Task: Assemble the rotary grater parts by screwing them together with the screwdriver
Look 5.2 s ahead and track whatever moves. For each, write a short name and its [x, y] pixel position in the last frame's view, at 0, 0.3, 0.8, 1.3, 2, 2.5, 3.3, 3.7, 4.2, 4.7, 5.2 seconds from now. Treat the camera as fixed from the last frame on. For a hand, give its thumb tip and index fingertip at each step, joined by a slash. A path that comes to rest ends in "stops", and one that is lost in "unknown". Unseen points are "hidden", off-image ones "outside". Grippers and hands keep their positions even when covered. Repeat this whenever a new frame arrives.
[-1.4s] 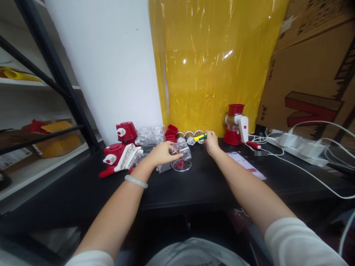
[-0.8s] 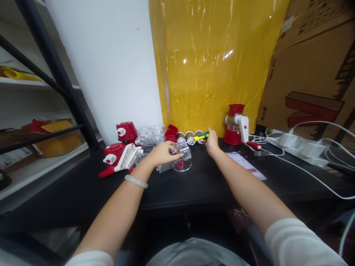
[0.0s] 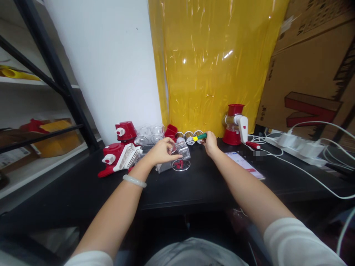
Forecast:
clear plastic grater housing: [176, 157] [176, 157] [178, 157] [178, 157] [178, 150] [175, 148] [172, 147] [170, 146] stops
left hand: [181, 157]/[169, 156] [181, 158]/[172, 149] [180, 156]/[188, 142] [186, 158]/[187, 143] [187, 155]/[190, 144] [184, 153]/[188, 143] [181, 151]/[187, 143] [179, 150]/[185, 142] stops
right hand: [206, 132]/[207, 134] [206, 128]/[206, 135] [206, 130]/[206, 133] [208, 127]/[207, 134] [212, 123]/[211, 128] [214, 123]/[211, 128] [213, 123]/[206, 128] [209, 127]/[207, 127] [206, 124]/[206, 128] [211, 123]/[206, 129] [206, 127]/[206, 127]

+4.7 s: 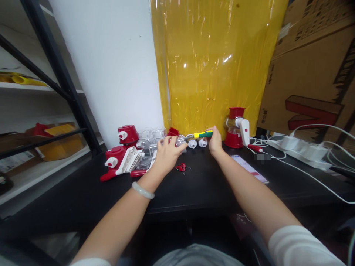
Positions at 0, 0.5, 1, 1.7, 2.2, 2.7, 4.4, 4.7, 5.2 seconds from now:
green and yellow screwdriver: [197, 136] [196, 136] [197, 136] [197, 137] [198, 136] [198, 136] [205, 136] [201, 141] [200, 140]
clear plastic grater housing: [171, 149] [171, 149] [171, 149] [171, 148] [173, 149] [174, 149] [181, 155] [179, 160] [179, 161]
left hand: [179, 153]/[186, 145] [179, 153]/[185, 145] [179, 153]/[186, 145] [178, 151]/[186, 145] [180, 152]/[187, 145] [182, 153]/[188, 145] [192, 158]/[194, 143] [189, 162]/[192, 147] [189, 162]/[191, 148]
right hand: [213, 126]/[208, 132] [208, 131]/[208, 131] [207, 127]/[207, 133] [208, 128]/[208, 132] [211, 126]/[209, 131] [212, 127]/[210, 130] [217, 128]/[217, 132] [213, 131]/[213, 135] [211, 131]/[211, 136]

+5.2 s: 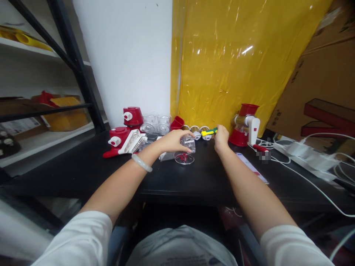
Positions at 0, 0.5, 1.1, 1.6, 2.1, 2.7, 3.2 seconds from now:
left hand: [191, 152]/[195, 139] [192, 154]/[196, 140] [190, 147]/[190, 127] [190, 147]/[186, 139] [190, 147]/[183, 135] [190, 148]/[176, 145] [189, 147]/[181, 149]

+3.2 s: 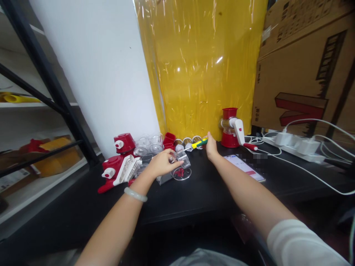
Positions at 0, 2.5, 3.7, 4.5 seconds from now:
green and yellow screwdriver: [195, 146] [196, 145] [201, 144] [197, 154]
right hand: [208, 132]/[205, 139] [203, 134]/[205, 140] [210, 135]/[209, 138] [202, 143]/[202, 147]

